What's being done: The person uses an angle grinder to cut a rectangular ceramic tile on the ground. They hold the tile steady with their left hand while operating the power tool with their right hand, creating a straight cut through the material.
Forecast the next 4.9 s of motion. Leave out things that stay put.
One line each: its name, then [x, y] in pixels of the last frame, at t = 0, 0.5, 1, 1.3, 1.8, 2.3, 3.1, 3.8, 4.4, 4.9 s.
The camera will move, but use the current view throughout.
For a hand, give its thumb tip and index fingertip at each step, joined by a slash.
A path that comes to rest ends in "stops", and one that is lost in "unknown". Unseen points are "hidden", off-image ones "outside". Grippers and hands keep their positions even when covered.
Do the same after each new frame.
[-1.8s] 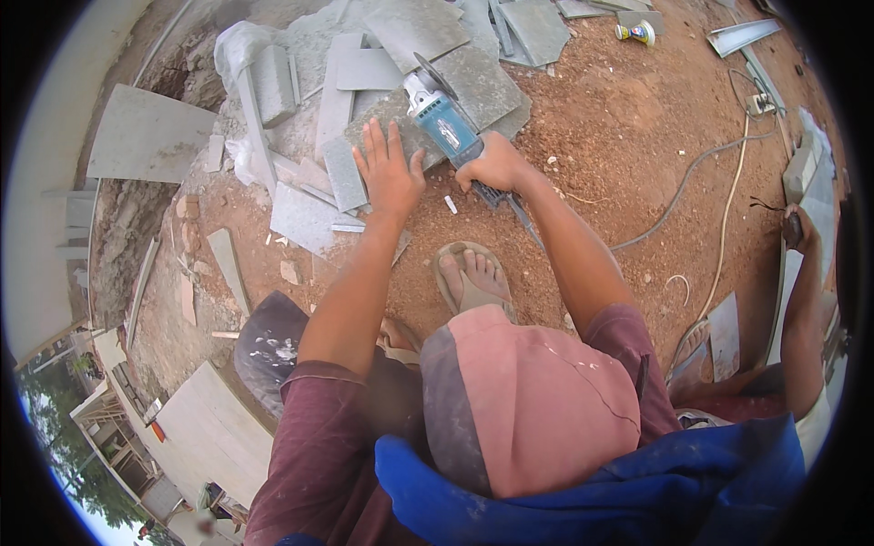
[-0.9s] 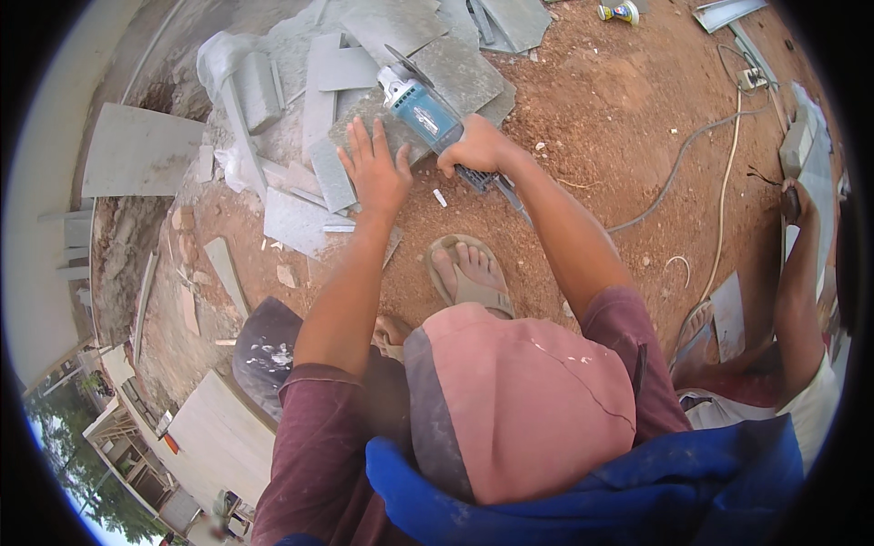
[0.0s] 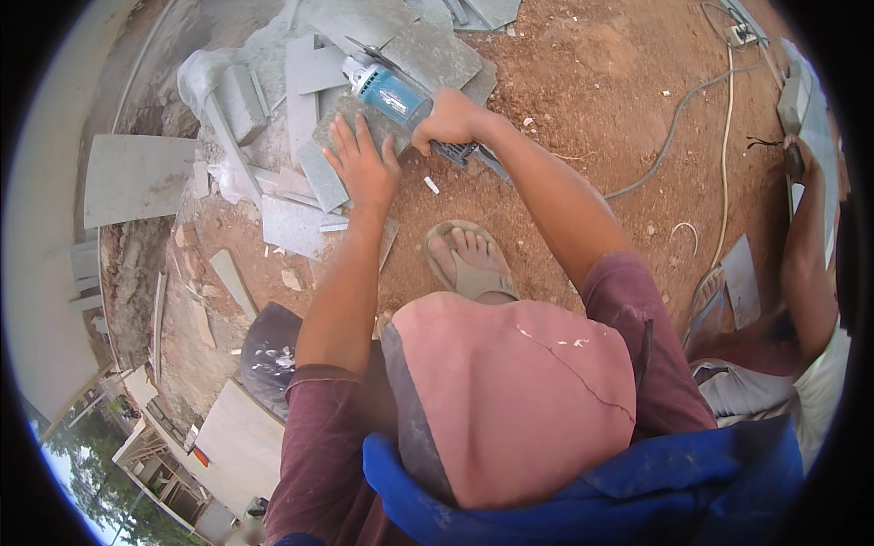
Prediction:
blue angle grinder: [402, 102] [392, 97] [385, 84] [385, 91] [384, 91] [387, 91] [383, 88] [385, 88] [382, 95] [386, 95]
right hand: [425, 148]/[437, 139] [417, 141]/[428, 134] [412, 134]/[426, 122] [409, 137]/[425, 125] [404, 139]/[425, 127] [406, 136]/[426, 126] [403, 133]/[418, 122] [409, 134]/[418, 125] [400, 130]/[413, 120] [392, 130]/[408, 125]

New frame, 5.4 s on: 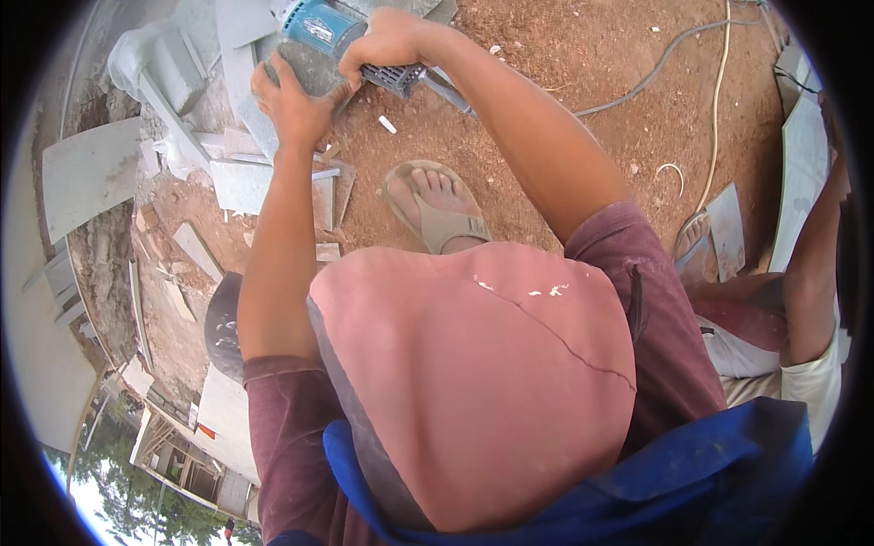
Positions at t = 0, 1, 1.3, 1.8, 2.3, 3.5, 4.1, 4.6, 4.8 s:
blue angle grinder: [332, 31] [340, 33] [337, 27] [337, 38] [344, 35] [356, 38] [362, 42] [368, 46] [369, 47]
right hand: [357, 79]/[370, 68] [368, 86]/[384, 77] [363, 77]/[379, 68] [359, 86]/[377, 75] [372, 84]/[384, 78] [386, 90]/[400, 85] [390, 96]/[403, 90] [397, 101]/[408, 96] [399, 102]/[410, 95]

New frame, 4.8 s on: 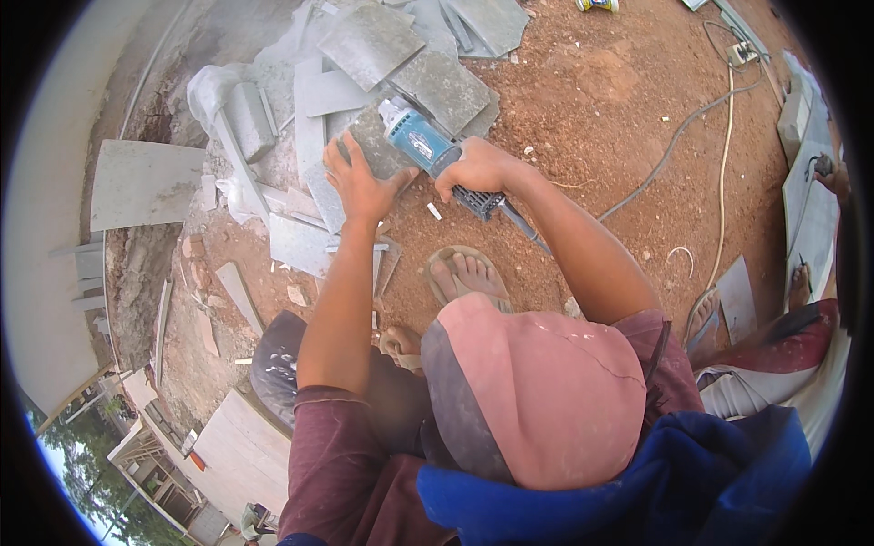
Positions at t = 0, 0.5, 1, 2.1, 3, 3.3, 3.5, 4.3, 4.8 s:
blue angle grinder: [425, 143] [431, 148] [434, 151] [441, 158] [450, 162] [454, 166] [455, 169] [475, 143] [466, 144]
right hand: [446, 195]/[455, 189] [451, 199]/[461, 194] [457, 202]/[465, 196] [463, 210]/[470, 203] [470, 215]/[478, 209] [474, 218]/[483, 211] [478, 224]/[484, 214] [464, 196]/[481, 184] [460, 198]/[478, 187]

